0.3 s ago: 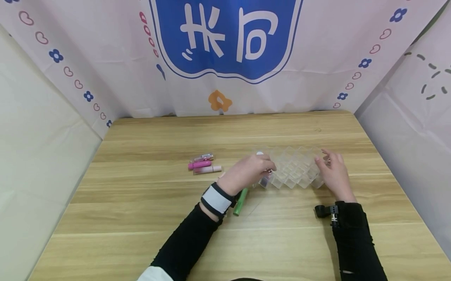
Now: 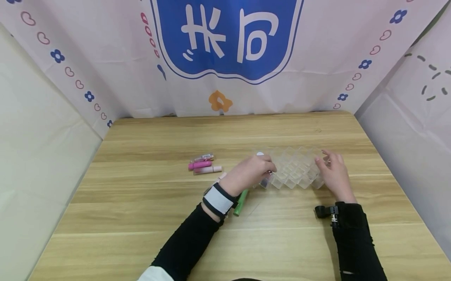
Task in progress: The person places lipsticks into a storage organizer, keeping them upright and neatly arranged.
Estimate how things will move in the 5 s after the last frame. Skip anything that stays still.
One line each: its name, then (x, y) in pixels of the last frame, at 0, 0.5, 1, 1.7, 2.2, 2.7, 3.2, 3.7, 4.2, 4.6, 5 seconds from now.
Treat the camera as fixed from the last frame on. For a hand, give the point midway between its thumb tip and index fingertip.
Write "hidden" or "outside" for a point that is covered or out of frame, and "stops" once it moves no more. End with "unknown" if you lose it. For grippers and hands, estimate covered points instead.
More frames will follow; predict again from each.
lip gloss with pale pink cap: (209, 169) (209, 169) (209, 169) hidden hidden (217, 168) (217, 168) (217, 165) (218, 162) (222, 161) (231, 159)
left hand: (267, 174) (264, 172) (241, 161) (217, 165) (215, 168) (214, 169) (215, 167) (214, 163) (214, 159) (219, 156) (225, 152)

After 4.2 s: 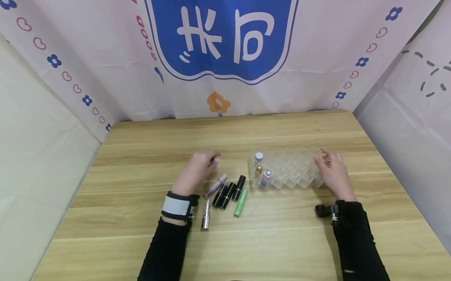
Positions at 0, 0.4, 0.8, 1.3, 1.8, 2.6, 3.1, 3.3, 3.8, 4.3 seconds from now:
lip gloss with pale pink cap: (216, 162) (219, 161) (227, 159) (237, 155) (247, 152) (264, 154) (267, 156) (266, 157) (267, 160) (266, 162)
left hand: (213, 160) (217, 157) (224, 152) (235, 147) (246, 144) (262, 148) (264, 151) (264, 151) (264, 155) (263, 159)

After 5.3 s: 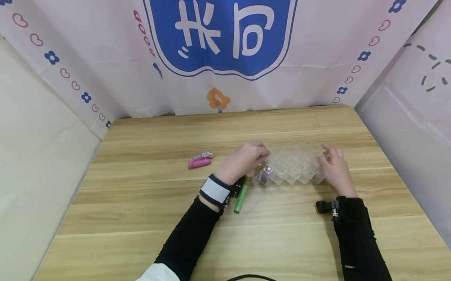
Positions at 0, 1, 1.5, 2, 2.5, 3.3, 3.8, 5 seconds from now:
silver metallic lipstick: (207, 213) (207, 213) (207, 213) (207, 213) (207, 213) (207, 211) (203, 211) (205, 192)
left hand: (262, 158) (244, 158) (227, 166) (214, 182) (208, 194) (207, 202) (203, 200) (202, 184)

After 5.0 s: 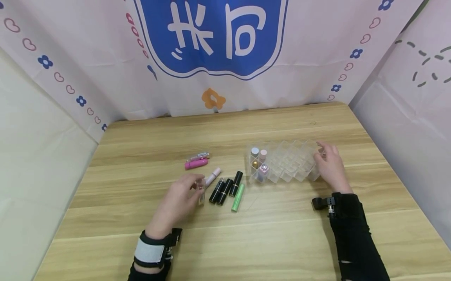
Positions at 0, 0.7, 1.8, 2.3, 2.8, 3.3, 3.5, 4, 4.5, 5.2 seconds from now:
silver metallic lipstick: (201, 192) (210, 168) (236, 153) (246, 145) (255, 142) (258, 140) (261, 141) (261, 142) stops
left hand: (198, 185) (208, 167) (233, 147) (243, 139) (251, 134) (255, 134) (256, 135) (257, 137) (257, 140) (257, 142)

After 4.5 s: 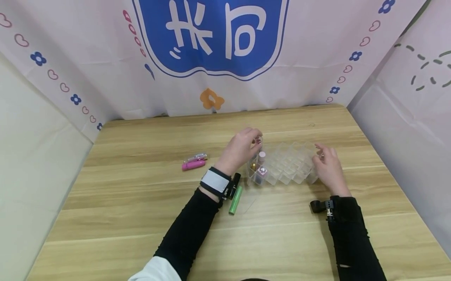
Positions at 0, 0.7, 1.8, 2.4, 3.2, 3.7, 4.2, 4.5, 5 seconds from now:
left hand: (256, 142) (255, 143) (255, 146) (255, 146) (239, 147) (218, 152) (202, 158) (199, 162) (197, 163)

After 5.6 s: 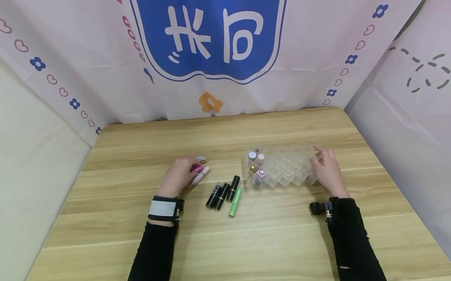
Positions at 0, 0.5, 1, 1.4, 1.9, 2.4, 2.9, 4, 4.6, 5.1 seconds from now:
hot pink lipstick: (197, 169) (198, 167) (197, 164) (194, 162) (202, 155) (217, 154) (234, 154) (265, 157) (272, 161) (270, 164)
left hand: (195, 169) (195, 167) (195, 163) (192, 162) (200, 154) (214, 152) (232, 150) (259, 153) (266, 158) (266, 161)

